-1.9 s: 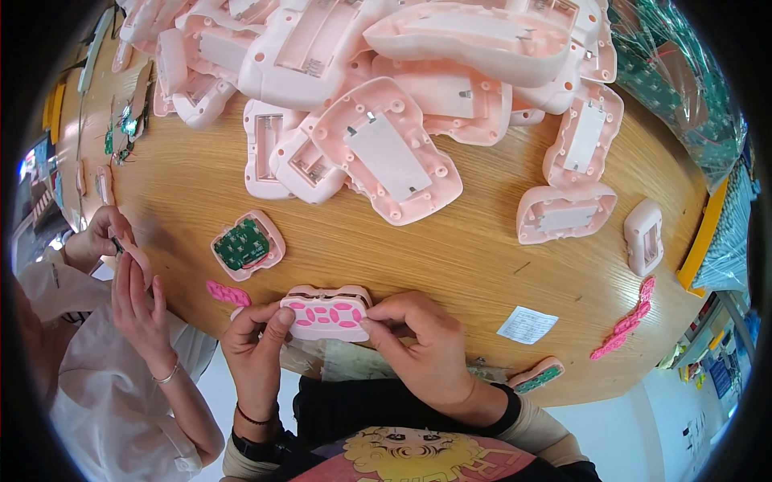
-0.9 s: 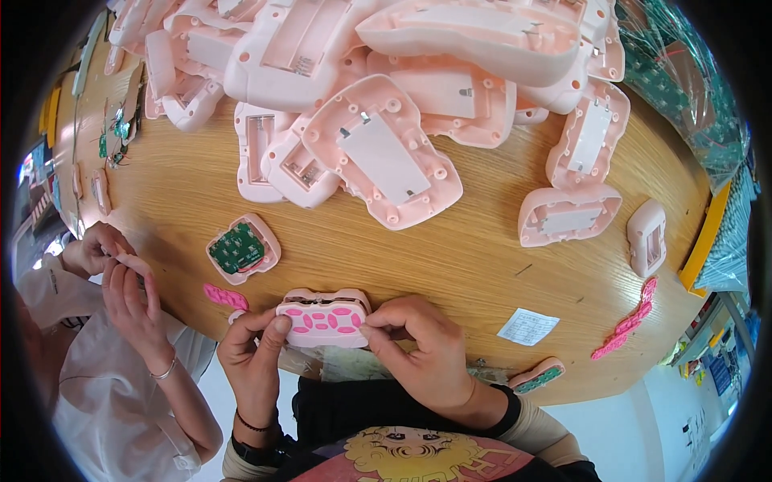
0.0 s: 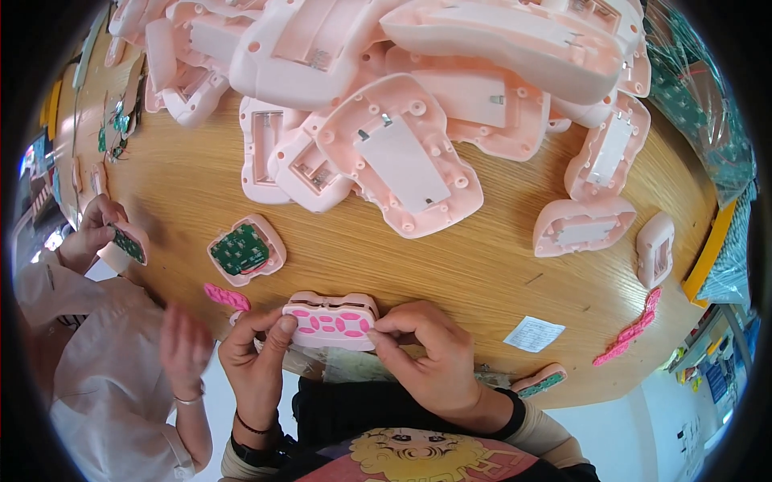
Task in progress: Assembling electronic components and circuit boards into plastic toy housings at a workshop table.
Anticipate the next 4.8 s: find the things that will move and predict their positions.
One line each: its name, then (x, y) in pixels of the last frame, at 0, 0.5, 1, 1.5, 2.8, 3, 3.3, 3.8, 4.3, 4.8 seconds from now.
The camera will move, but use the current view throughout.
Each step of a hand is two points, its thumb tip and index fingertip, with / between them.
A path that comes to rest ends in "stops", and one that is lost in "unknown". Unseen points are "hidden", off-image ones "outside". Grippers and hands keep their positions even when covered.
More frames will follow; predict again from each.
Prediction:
pink toy game controller with buttons: (330, 322) (334, 322) (336, 320) (335, 318) (358, 446) (359, 478) outside (384, 417) (375, 383) (383, 343)
left hand: (288, 321)/(284, 316) (298, 324)/(289, 311) (297, 322)/(292, 309) (299, 317)/(295, 300) (324, 446)/(299, 419) (326, 475)/(310, 456) outside (330, 430)/(354, 395) (336, 396)/(361, 369) (354, 349)/(371, 321)
right hand: (377, 337)/(382, 324) (380, 337)/(381, 318) (383, 336)/(381, 316) (380, 327)/(385, 305) (378, 446)/(368, 414) (376, 473)/(365, 458) outside (410, 413)/(397, 375) (391, 374)/(383, 342) (422, 358)/(415, 329)

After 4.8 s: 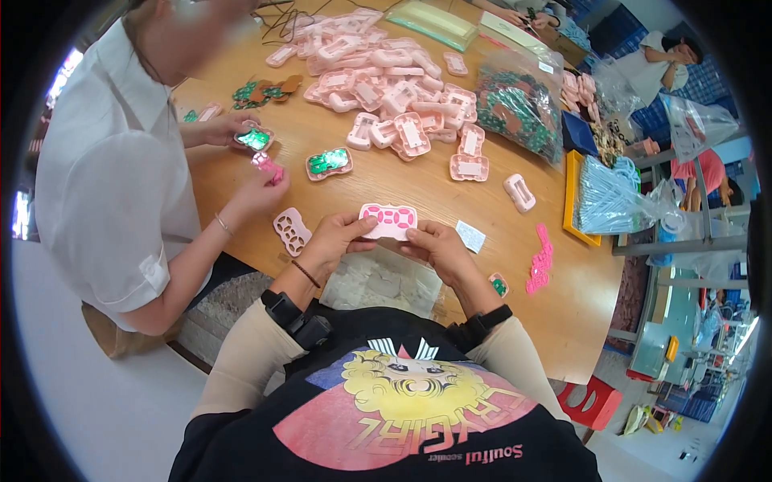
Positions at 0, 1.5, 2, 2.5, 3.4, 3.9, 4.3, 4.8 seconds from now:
pink toy game controller with buttons: (388, 221) (390, 207) (402, 196) stops
pale pink faceplate with button holes: (292, 231) (292, 231) (292, 231) (292, 231) (307, 213) (307, 211) (307, 209) (292, 210)
bright pink rubber button pad: (268, 167) (268, 167) (268, 167) (268, 167) (268, 167) (268, 167) (259, 144) (225, 139)
left hand: (374, 217)/(379, 220) (385, 218)/(386, 192) (399, 213)/(395, 176) (369, 265)/(373, 242) (281, 218)/(282, 213) (319, 220)/(318, 215) (298, 201)/(298, 198) (294, 182)/(299, 178)
right hand: (410, 227)/(403, 227) (466, 225)/(473, 206) (492, 295)/(514, 283) (432, 238)/(441, 215) (323, 236)/(326, 202) (324, 203)/(321, 188) (329, 193)/(328, 188) (312, 208)/(309, 177)

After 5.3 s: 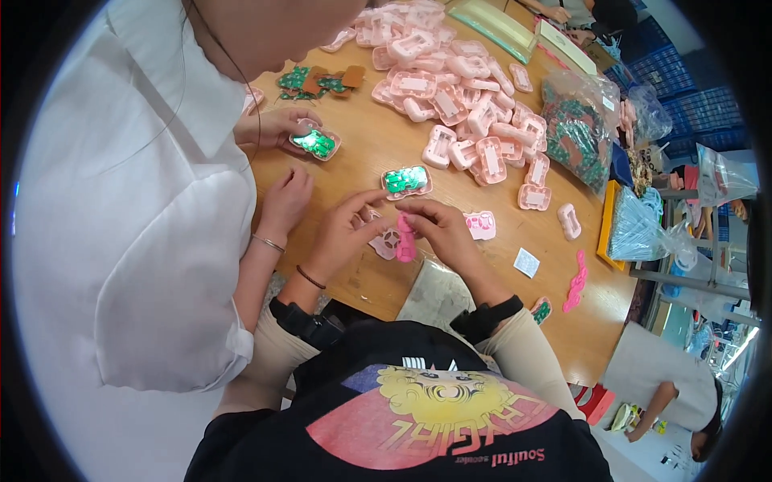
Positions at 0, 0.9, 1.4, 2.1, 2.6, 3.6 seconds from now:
bright pink rubber button pad: (405, 237) (374, 221) (381, 200) (371, 216) (383, 233) (382, 230)
left hand: (383, 219)/(386, 193) (361, 210)/(359, 205) (398, 245)/(398, 239) (385, 257)/(381, 250) (387, 260)/(374, 246) (362, 239)/(360, 233)
right hand: (407, 217)/(402, 203) (391, 238)/(392, 229) (392, 225)/(383, 213) (393, 233)/(391, 225) (389, 234)/(388, 227) (390, 234)/(393, 222)

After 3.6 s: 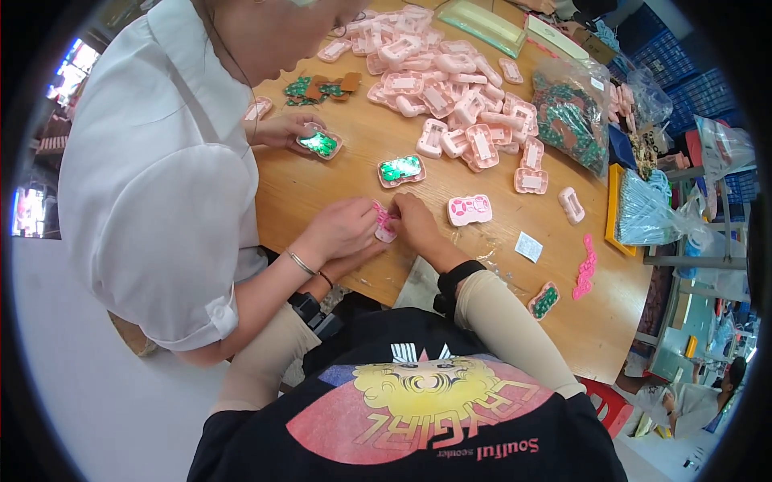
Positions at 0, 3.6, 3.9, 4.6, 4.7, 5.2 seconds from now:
pale pink faceplate with button holes: (384, 225) (351, 160) (351, 160) (354, 150) (347, 150) (303, 139)
bright pink rubber button pad: (382, 218) (317, 125) stops
left hand: (362, 226)/(360, 220) (357, 283)/(347, 274) (372, 160)/(360, 152) (374, 176)/(367, 176) (367, 174)/(359, 171) (349, 175)/(337, 169)
right hand: (391, 224)/(394, 212) (445, 248)/(447, 246) (442, 245)/(444, 242) (361, 146)/(355, 140) (355, 145)/(347, 139) (317, 143)/(302, 140)

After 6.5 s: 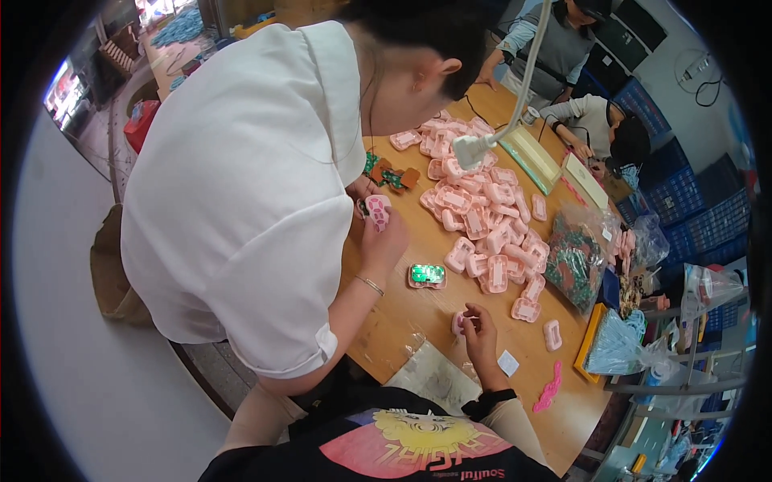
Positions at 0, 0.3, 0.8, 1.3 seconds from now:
left hand: (366, 217)/(377, 215) (368, 224)/(378, 216) (373, 228)/(381, 222) (376, 209)/(398, 200)
right hand: (464, 319)/(467, 306) (452, 345)/(455, 335) (439, 356)/(441, 347) (440, 352)/(441, 344)

